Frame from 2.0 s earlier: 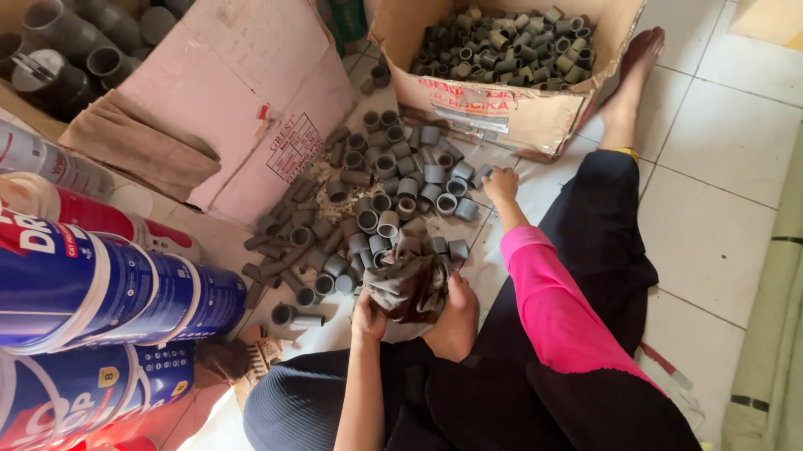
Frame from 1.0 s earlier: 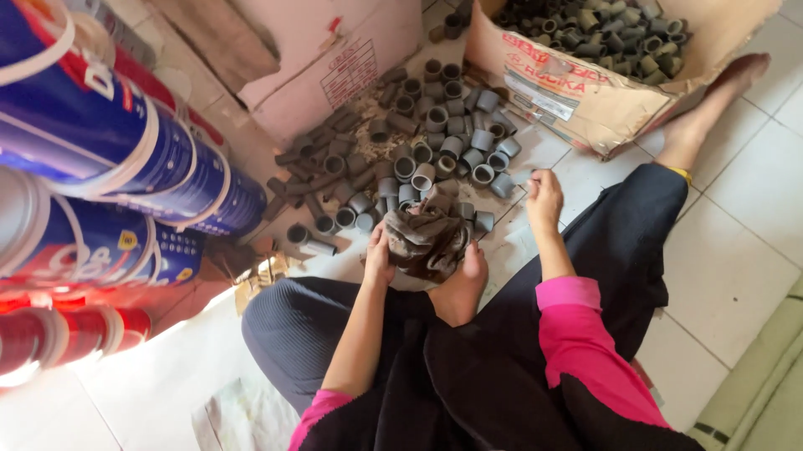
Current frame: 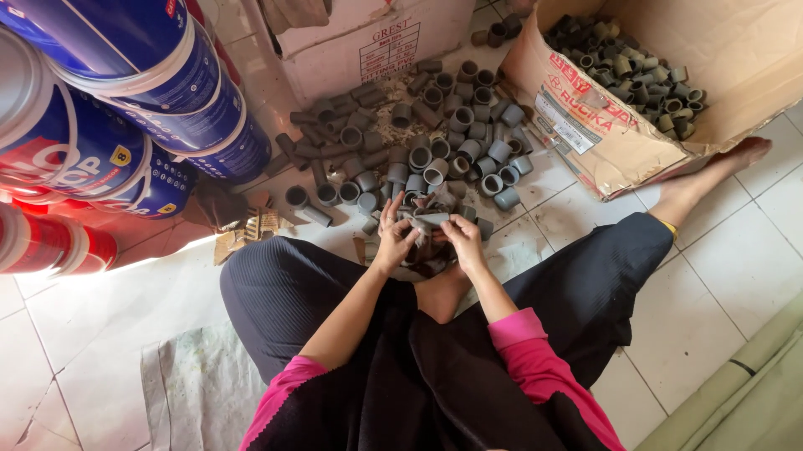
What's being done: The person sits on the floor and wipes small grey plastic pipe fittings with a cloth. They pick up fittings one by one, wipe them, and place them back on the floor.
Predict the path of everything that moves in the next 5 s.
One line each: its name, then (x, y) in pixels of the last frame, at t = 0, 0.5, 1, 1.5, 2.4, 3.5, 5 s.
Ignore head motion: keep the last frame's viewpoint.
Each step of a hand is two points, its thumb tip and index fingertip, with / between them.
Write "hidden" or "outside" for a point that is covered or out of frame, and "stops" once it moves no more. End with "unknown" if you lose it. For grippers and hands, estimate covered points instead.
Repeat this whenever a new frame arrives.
brown wiping cloth: (429, 248) (421, 238) (424, 237) (416, 237) (421, 239) (422, 245) (426, 247)
grey plastic pipe fitting: (432, 220) (409, 210) (409, 222) (415, 215) (420, 217) (419, 222) (428, 221)
left hand: (420, 229)/(417, 228) (389, 201)/(395, 204) (396, 205)/(406, 198) (393, 209)/(401, 208) (416, 216)/(416, 218) (423, 224)/(408, 226) (429, 233)/(419, 231)
right hand: (437, 221)/(437, 221) (442, 236)/(445, 207) (455, 209)/(451, 200) (435, 222)/(438, 202) (425, 218)/(429, 212) (427, 212)/(429, 214) (442, 206)/(441, 226)

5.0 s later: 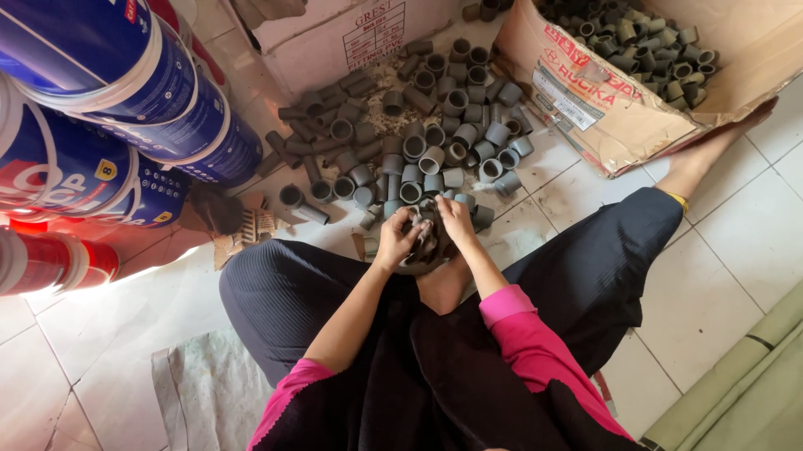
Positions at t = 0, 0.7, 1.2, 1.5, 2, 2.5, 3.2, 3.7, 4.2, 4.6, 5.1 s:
brown wiping cloth: (425, 238) (419, 237) (422, 235) (419, 237) (426, 233) (436, 232) (431, 238) (423, 227) (426, 228) (421, 215) (423, 214)
grey plastic pipe fitting: (425, 210) (424, 217) (408, 217) (411, 217) (418, 211) (423, 207) (430, 213) (448, 201) (425, 205) (358, 195) (392, 219)
left hand: (427, 223)/(416, 222) (410, 212)/(408, 212) (415, 214)/(403, 212) (419, 227)/(405, 217) (419, 217)/(409, 220) (411, 218)/(399, 216) (422, 227)/(419, 225) (389, 209)/(386, 209) (414, 225)/(400, 193) (357, 197)/(353, 192) (390, 218)/(394, 215)
right hand: (439, 194)/(440, 215) (428, 216)/(424, 205) (436, 209)/(427, 198) (421, 217)/(417, 203) (426, 219)/(426, 210) (457, 199)/(447, 196) (438, 221)/(441, 204) (458, 204)/(460, 195) (436, 210)/(436, 204) (400, 264)/(409, 261) (423, 228)/(432, 207)

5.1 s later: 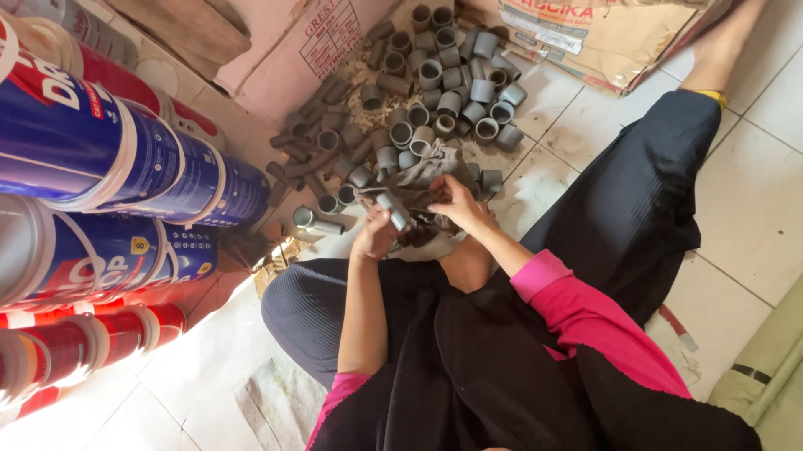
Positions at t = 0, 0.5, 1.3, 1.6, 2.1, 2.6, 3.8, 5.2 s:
grey plastic pipe fitting: (393, 209) (371, 198) (393, 194) (402, 196) (379, 196) (417, 213) (421, 191) (415, 199)
left hand: (390, 210)/(394, 205) (366, 203)/(368, 198) (394, 195)/(390, 184) (402, 199)/(395, 181) (390, 197)/(380, 190) (429, 226)/(424, 205) (414, 202)/(408, 187) (424, 203)/(420, 202)
right hand: (428, 208)/(431, 186) (428, 227)/(439, 218) (413, 232)/(400, 205) (415, 233)/(401, 198) (429, 188)/(427, 183) (429, 233)/(441, 224) (424, 201)/(419, 201) (426, 186)/(427, 193)

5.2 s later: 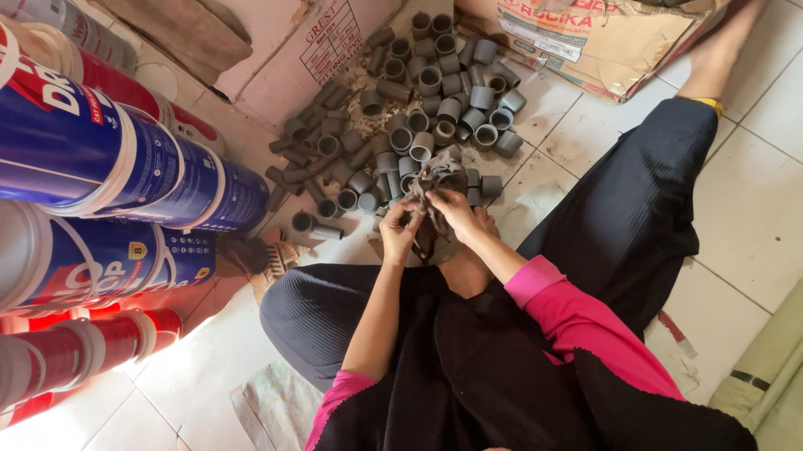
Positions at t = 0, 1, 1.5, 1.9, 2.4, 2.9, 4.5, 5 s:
brown wiping cloth: (432, 200) (430, 201) (427, 210) (420, 217) (416, 214) (430, 219) (401, 211) (406, 205)
grey plastic pipe fitting: (414, 205) (412, 207) (409, 210) (411, 210) (438, 181) (424, 201) (576, 30) hidden
left hand: (423, 209)/(419, 208) (422, 211)/(417, 208) (414, 208)/(408, 206) (392, 198)/(400, 198) (380, 199)/(386, 198) (429, 212)/(411, 191) (365, 201)/(352, 201) (382, 203)/(366, 178)
right hand: (425, 192)/(426, 199) (424, 201)/(423, 205) (420, 197)/(424, 208) (432, 185)/(435, 169) (450, 175)/(454, 174) (432, 199)/(432, 189) (601, 17)/(606, 18) (432, 202)/(444, 186)

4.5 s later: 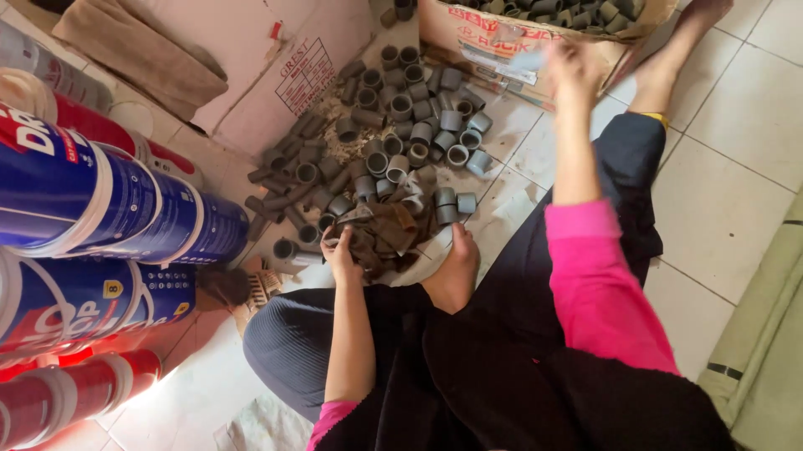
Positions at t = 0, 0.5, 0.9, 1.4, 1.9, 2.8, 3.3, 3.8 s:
brown wiping cloth: (380, 233) (384, 227) (376, 206) (389, 211) (392, 217) (387, 231) (384, 238) (373, 262)
small fitting with green patch: hidden hidden hidden hidden hidden (362, 238) (361, 231) (325, 238)
left hand: (344, 226)/(331, 227) (361, 226)/(344, 203) (334, 215)/(319, 176) (351, 236)/(343, 226) (373, 255)/(367, 255) (374, 253)/(362, 245) (368, 249)/(361, 245) (342, 253)/(338, 255)
right hand: (549, 48)/(553, 49) (409, 222)/(420, 206) (425, 170)/(428, 162) (439, 159)/(425, 162) (422, 211)/(422, 201) (373, 227)/(375, 222) (374, 236)/(373, 226) (337, 239)/(330, 236)

